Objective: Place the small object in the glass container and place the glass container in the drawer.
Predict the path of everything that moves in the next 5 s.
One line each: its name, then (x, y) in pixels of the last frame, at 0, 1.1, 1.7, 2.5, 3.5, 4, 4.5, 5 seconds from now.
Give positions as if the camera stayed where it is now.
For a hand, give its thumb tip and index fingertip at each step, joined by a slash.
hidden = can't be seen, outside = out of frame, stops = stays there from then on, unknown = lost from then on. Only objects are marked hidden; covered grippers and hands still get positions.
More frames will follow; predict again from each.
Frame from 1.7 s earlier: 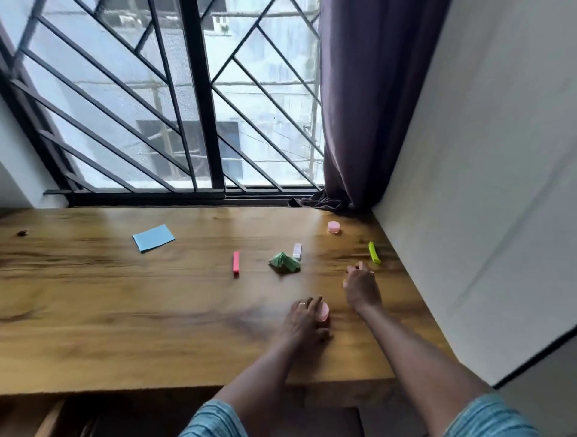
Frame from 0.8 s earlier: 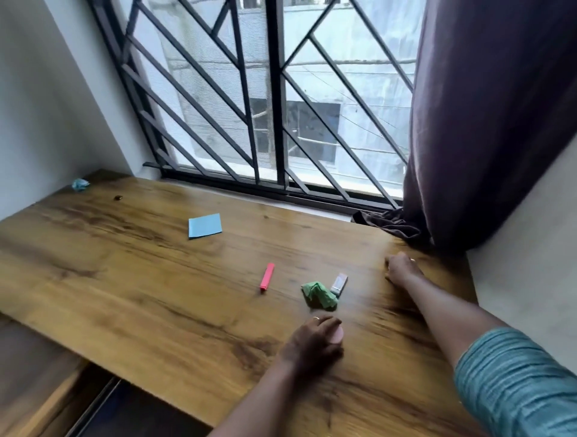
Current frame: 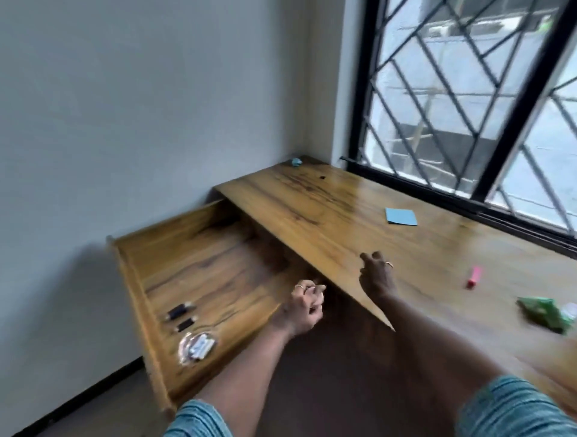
small round pink jar: (316, 293) (221, 302) (218, 310) stops
small round pink jar: hidden (232, 305) (231, 323) hidden hidden hidden (234, 324) (234, 324)
pink highlighter: (473, 277) (473, 277) (473, 277) (473, 277) (473, 277) (492, 271) (467, 274) (353, 264)
yellow-green highlighter: outside outside outside outside outside outside outside (398, 253)
left hand: (319, 306)/(320, 300) (218, 303)/(229, 288) (213, 316)/(222, 303) (279, 282)/(283, 285) (475, 278)/(458, 270) (492, 271)/(484, 270) (472, 274)/(456, 273) (357, 267)/(347, 266)
right hand: (370, 270)/(361, 260) (232, 302)/(235, 300) (232, 317)/(237, 313) (287, 286)/(288, 289) outside outside outside (406, 264)/(396, 261)

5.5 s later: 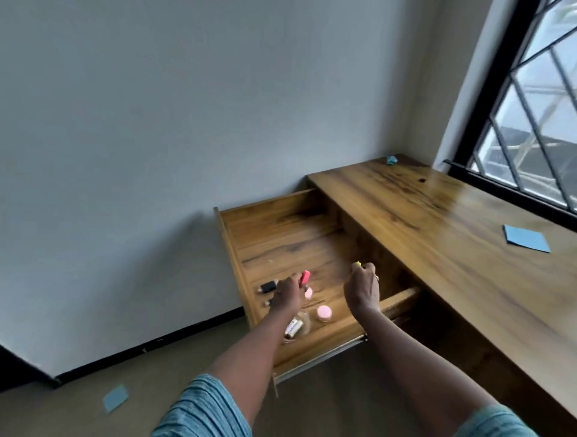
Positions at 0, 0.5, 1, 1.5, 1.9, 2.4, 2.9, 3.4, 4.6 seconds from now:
pink highlighter: (305, 278) (257, 259) stops
yellow-green highlighter: (357, 265) (292, 259) (269, 266) (255, 271) (255, 270) (258, 270) stops
left hand: (304, 285)/(303, 278) (256, 265)/(257, 256) (258, 260)/(260, 259) (259, 256)/(262, 253) (258, 257)/(261, 252) (297, 245)/(299, 247) (389, 300)/(389, 305) (492, 329)/(495, 331) (533, 250)/(532, 249)
right hand: (358, 275)/(352, 274) (295, 266)/(298, 249) (271, 262)/(280, 261) (264, 262)/(267, 262) (266, 262)/(270, 262) (313, 259)/(310, 261) (413, 327)/(420, 333) (566, 393)/outside outside

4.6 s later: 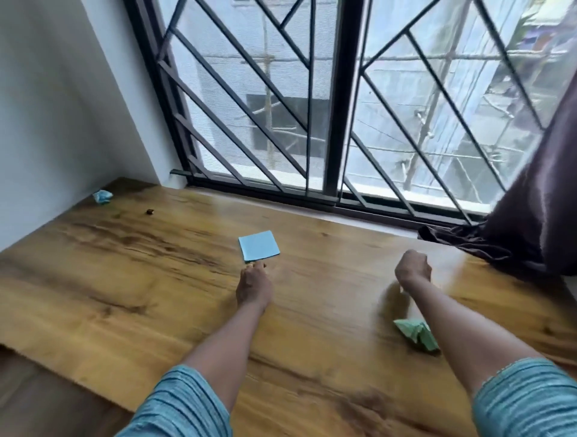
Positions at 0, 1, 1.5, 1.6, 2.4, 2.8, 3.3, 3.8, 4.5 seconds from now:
white and pink eraser: (402, 287) (275, 273) (215, 267) (203, 288) outside outside outside outside outside
small black binder clip: (150, 212) (135, 238) (125, 256) (110, 280) outside outside outside outside outside
left hand: (258, 270)/(260, 264) (148, 210)/(152, 209) (128, 258)/(126, 255) (109, 283)/(110, 276) outside outside outside outside (166, 368)/(182, 350)
right hand: (409, 270)/(404, 269) (233, 229)/(237, 237) (209, 257)/(211, 264) (195, 278)/(196, 283) outside outside outside outside (223, 378)/(241, 358)

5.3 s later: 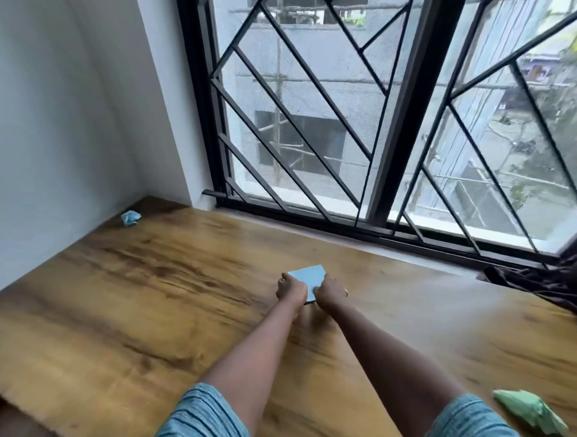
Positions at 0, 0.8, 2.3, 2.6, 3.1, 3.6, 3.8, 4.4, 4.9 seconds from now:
blue sticky note: (308, 280) (303, 345) outside outside outside outside outside outside hidden
left hand: (293, 285)/(287, 281) (281, 343)/(275, 339) outside outside outside unknown
right hand: (317, 287)/(324, 280) (320, 349)/(318, 350) outside outside outside unknown

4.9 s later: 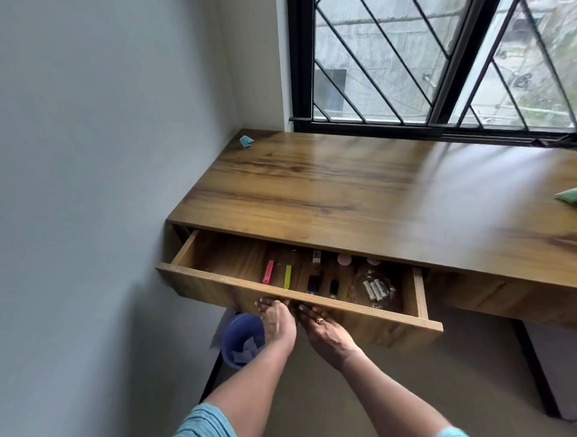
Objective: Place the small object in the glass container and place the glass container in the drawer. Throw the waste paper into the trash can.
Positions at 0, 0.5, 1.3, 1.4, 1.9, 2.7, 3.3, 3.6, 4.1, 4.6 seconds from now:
wooden drawer: (298, 284) (301, 274) stops
crumpled blue paper: (246, 141) (246, 141) (246, 141) (246, 141) (246, 141) (348, 146) (476, 179) (448, 180) (280, 233) (236, 327)
crumpled green paper: (568, 196) (568, 196) (568, 196) (568, 196) (568, 196) (568, 196) (570, 196) (502, 183) (299, 214) (250, 306)
left hand: (276, 309)/(277, 308) (290, 277)/(290, 277) (288, 225)/(281, 234) (279, 204)/(273, 213) (253, 147)/(242, 134) (353, 151)/(351, 141) (475, 186)/(471, 172) (446, 188)/(439, 173) (281, 241)/(267, 230) (239, 328)/(231, 324)
right hand: (307, 336)/(293, 330) (317, 297)/(307, 295) (301, 241)/(306, 247) (302, 220)/(305, 229) (299, 165)/(299, 171) (389, 164)/(387, 170) (554, 201)/(557, 196) (496, 187)/(487, 182) (286, 240)/(285, 223) (250, 314)/(242, 313)

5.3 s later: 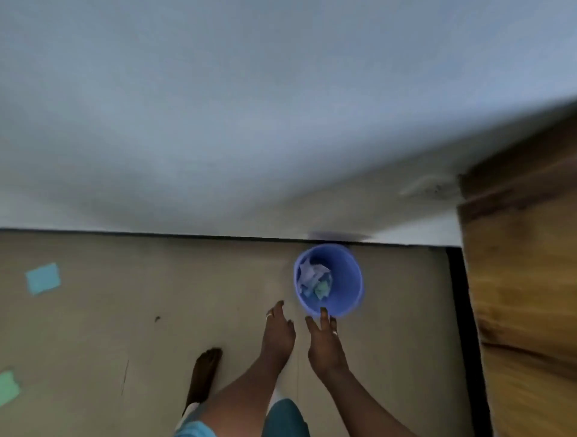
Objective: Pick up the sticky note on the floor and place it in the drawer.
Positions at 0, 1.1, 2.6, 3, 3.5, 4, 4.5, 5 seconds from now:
green sticky note: (7, 387) (7, 387) (38, 341) (111, 343) (490, 331) outside outside outside
blue sticky note: (42, 278) (42, 278) (75, 310) (159, 351) outside outside outside outside
left hand: (286, 324)/(277, 304) outside (20, 356)/(15, 352) (82, 364)/(83, 347) (430, 364)/(432, 329) outside outside outside/(323, 376)
right hand: (318, 336)/(303, 306) (21, 313)/(20, 306) (70, 317)/(69, 310) (147, 372)/(154, 356) outside outside outside outside

